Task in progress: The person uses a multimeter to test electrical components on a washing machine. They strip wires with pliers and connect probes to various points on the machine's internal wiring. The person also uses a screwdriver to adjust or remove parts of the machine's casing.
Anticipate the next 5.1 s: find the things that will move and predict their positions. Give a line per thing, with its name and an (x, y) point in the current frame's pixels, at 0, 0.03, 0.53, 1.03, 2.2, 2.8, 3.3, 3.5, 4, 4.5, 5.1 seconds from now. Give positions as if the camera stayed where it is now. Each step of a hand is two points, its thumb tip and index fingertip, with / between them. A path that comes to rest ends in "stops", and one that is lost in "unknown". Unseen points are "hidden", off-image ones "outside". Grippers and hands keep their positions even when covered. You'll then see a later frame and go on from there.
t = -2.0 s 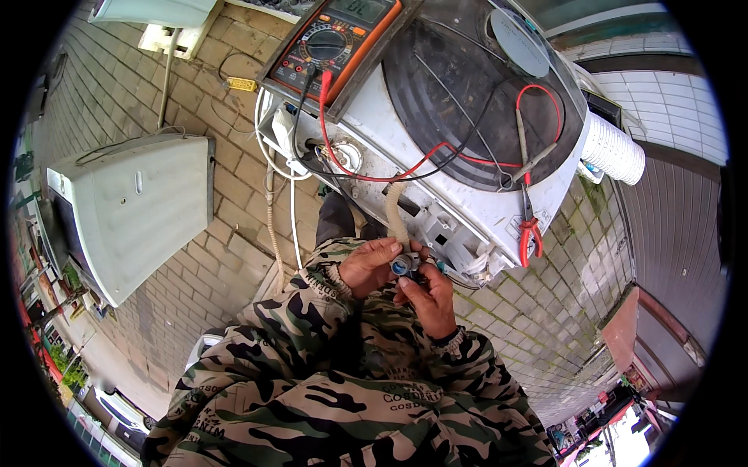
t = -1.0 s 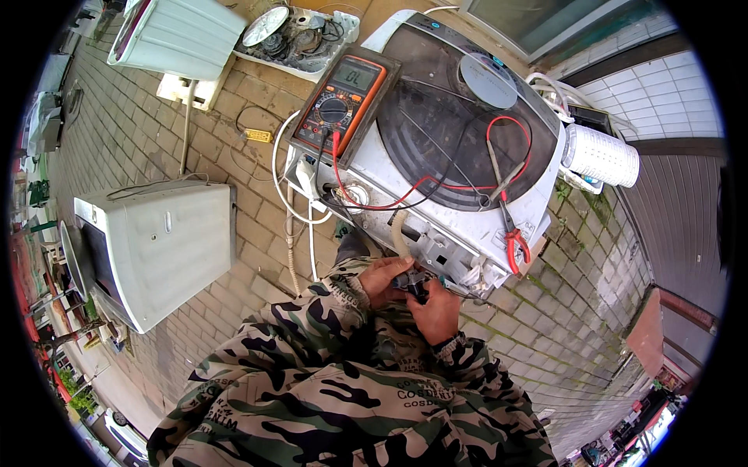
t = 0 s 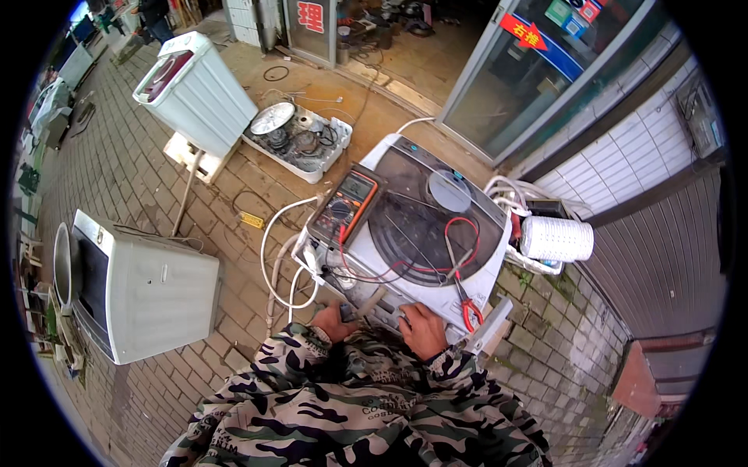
grey water inlet valve with blue filter: (348, 313) (348, 314) (351, 329) (355, 323) (343, 328) (344, 325) (344, 324) (342, 325) (343, 333) (340, 326) (339, 324)
red-handled needle-nose pliers: (466, 304) (466, 304) (461, 304) (457, 320) (368, 344) (366, 345) (365, 343) stops
left hand: (357, 326)/(341, 309) (358, 327)/(342, 311) (367, 338)/(354, 328) (368, 335)/(358, 325) (353, 341)/(353, 337) (349, 339)/(353, 339) (349, 339)/(343, 342) (352, 340)/(346, 341) (349, 342)/(343, 325) (351, 340)/(349, 334) (344, 338)/(353, 334)
right hand: (402, 320)/(405, 309) (413, 318)/(416, 307) (454, 318)/(469, 305) (454, 333)/(443, 324) (375, 354)/(377, 342) (371, 356)/(372, 339) (371, 357)/(373, 348) (371, 357)/(374, 347) (367, 358)/(374, 353) (365, 356)/(370, 347) (366, 351)/(369, 342)

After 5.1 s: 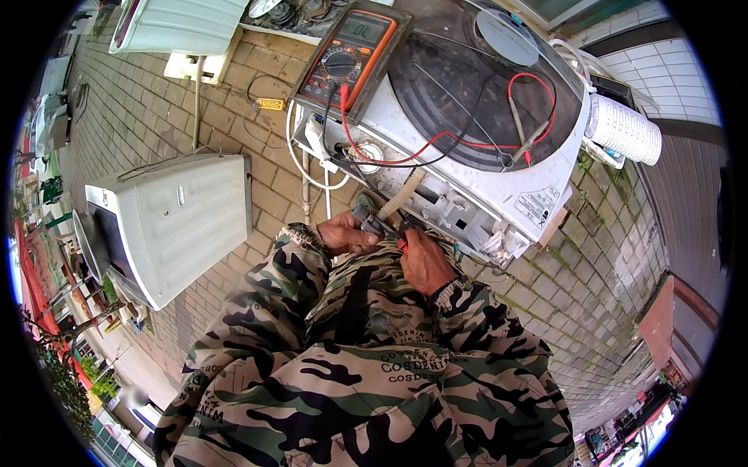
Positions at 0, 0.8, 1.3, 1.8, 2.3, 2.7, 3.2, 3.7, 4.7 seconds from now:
grey water inlet valve with blue filter: (368, 219) (372, 223) (379, 231) (374, 229) (372, 229) (373, 228) (376, 227) (377, 228) (371, 226)
left hand: (375, 239)/(387, 231) (380, 243)/(376, 242) (378, 233)/(375, 212) (387, 242)/(380, 222) (389, 249)/(384, 227) (389, 247)/(383, 230) (378, 240)/(387, 241) (374, 236)/(391, 238) (386, 248)/(380, 246)
right hand: (406, 253)/(409, 239) (411, 255)/(412, 238) (408, 260)/(415, 250) (409, 260)/(418, 250) (415, 259)/(420, 248) (415, 257)/(420, 248) (415, 253)/(418, 242) (418, 246)/(414, 219) (416, 254)/(419, 246)

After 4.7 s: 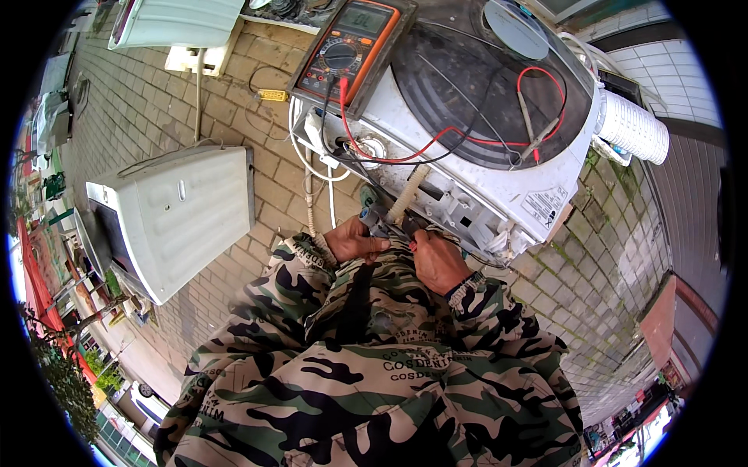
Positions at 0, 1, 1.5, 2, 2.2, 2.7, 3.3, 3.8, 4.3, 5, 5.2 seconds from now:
grey water inlet valve with blue filter: (373, 222) (372, 224) (375, 222) (374, 224) (370, 223) (374, 225) (387, 234) (391, 239) (391, 239) (369, 211) (377, 208)
red-handled needle-nose pliers: (409, 243) (407, 243) (408, 242) (407, 241) (405, 241) (418, 243) (523, 175) (518, 171) stops
short beige corrugated hose: (408, 193) (407, 192) (407, 192) (404, 190) (406, 191) (408, 191) (410, 191) (409, 194) (411, 195) (415, 175) hidden
left hand: (388, 245)/(382, 243) (388, 243)/(384, 237) (388, 245)/(383, 244) (388, 240)/(382, 225) (383, 241)/(377, 246) (391, 246)/(389, 235) (398, 254)/(396, 223) (397, 251)/(398, 224) (395, 251)/(397, 224) (371, 217)/(377, 212) (385, 219)/(384, 209)
right hand: (418, 251)/(421, 243) (410, 248)/(420, 247) (412, 245)/(422, 243) (413, 247)/(420, 247) (412, 246)/(419, 243) (416, 255)/(424, 250) (517, 186)/(539, 173) (414, 229)/(423, 230) (407, 229)/(410, 234) (394, 216)/(391, 205) (397, 222)/(393, 206)

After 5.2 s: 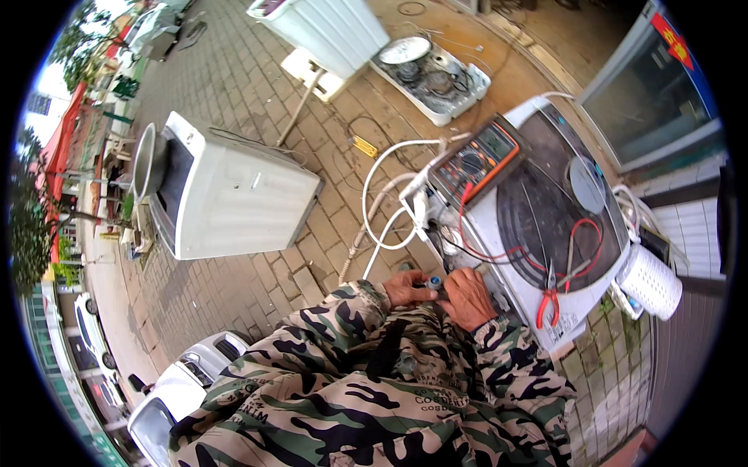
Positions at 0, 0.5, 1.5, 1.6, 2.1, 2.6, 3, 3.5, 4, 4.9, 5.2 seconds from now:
grey water inlet valve with blue filter: (431, 285) (446, 284) (440, 282) (439, 281) (447, 280) (437, 287) (432, 293) (429, 294) (433, 287) (424, 297) (427, 298)
left hand: (435, 295)/(434, 288) (449, 297)/(452, 261) (454, 302)/(444, 260) (447, 300)/(443, 265) (447, 297)/(449, 267) (440, 303)/(431, 282) (437, 295)/(424, 297) (437, 290)/(422, 304) (440, 293)/(425, 293) (427, 302)/(426, 303) (434, 311)/(435, 305)
right hand: (444, 301)/(448, 288) (452, 287)/(450, 275) (442, 287)/(449, 282) (440, 290)/(449, 284) (438, 291)/(445, 277) (436, 294)/(441, 286) (436, 290)/(440, 287) (436, 287)/(440, 286) (436, 286)/(439, 286) (454, 306)/(458, 292) (444, 300)/(444, 294)

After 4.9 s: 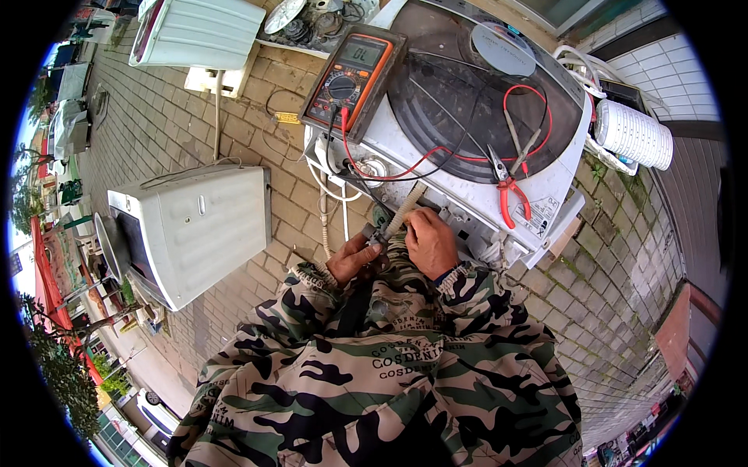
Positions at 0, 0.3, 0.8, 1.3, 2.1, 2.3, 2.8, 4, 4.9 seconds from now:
grey water inlet valve with blue filter: (375, 239) (379, 240) (373, 233) (383, 251) (374, 234) (376, 243) (381, 241) (436, 249) (421, 258)
short beige corrugated hose: (406, 209) hidden hidden hidden (415, 195) (421, 197) hidden (416, 196) hidden
left hand: (379, 244)/(383, 244) (390, 250)/(392, 243) (389, 251)/(391, 244) (386, 263)/(385, 238) (384, 246)/(384, 244) (381, 258)/(379, 237) (389, 258)/(380, 239) (415, 240)/(433, 226) (414, 248)/(415, 242)
right hand: (410, 236)/(408, 220) (397, 234)/(394, 228) (394, 238)/(397, 234) (401, 245)/(404, 239) (392, 239)/(401, 233) (396, 243)/(404, 238) (403, 240)/(393, 232) (422, 253)/(434, 246) (399, 255)/(405, 262)

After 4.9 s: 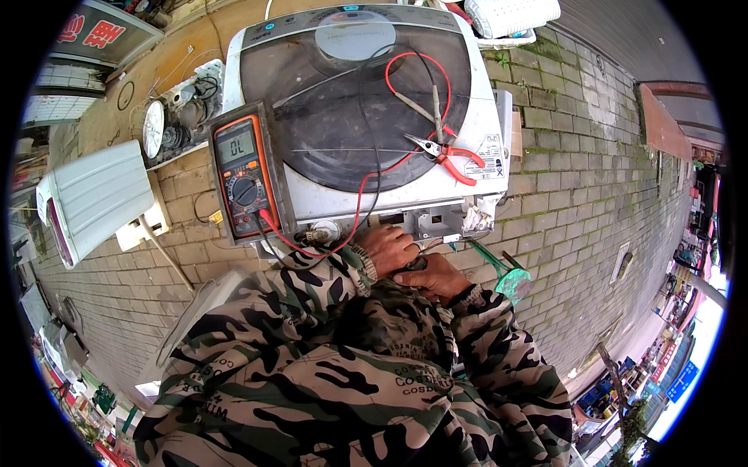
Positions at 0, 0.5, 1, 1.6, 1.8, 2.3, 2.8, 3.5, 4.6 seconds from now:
grey water inlet valve with blue filter: (416, 265) (413, 263) (412, 267) (423, 259) (424, 260) (417, 264) (424, 247) (437, 215) (418, 232)
left hand: (404, 259)/(401, 255) (397, 262)/(399, 257) (400, 261)/(398, 256) (399, 258)/(395, 258) (401, 258)/(399, 258) (402, 263)/(401, 253) (400, 257)/(395, 256) (410, 266)/(409, 243) (395, 251)/(405, 235)
right hand: (397, 279)/(406, 277) (401, 281)/(421, 270) (396, 278)/(405, 265) (402, 281)/(416, 254) (409, 279)/(425, 246) (401, 271)/(402, 279) (443, 304)/(453, 298) (444, 232)/(457, 189) (448, 271)/(456, 243)

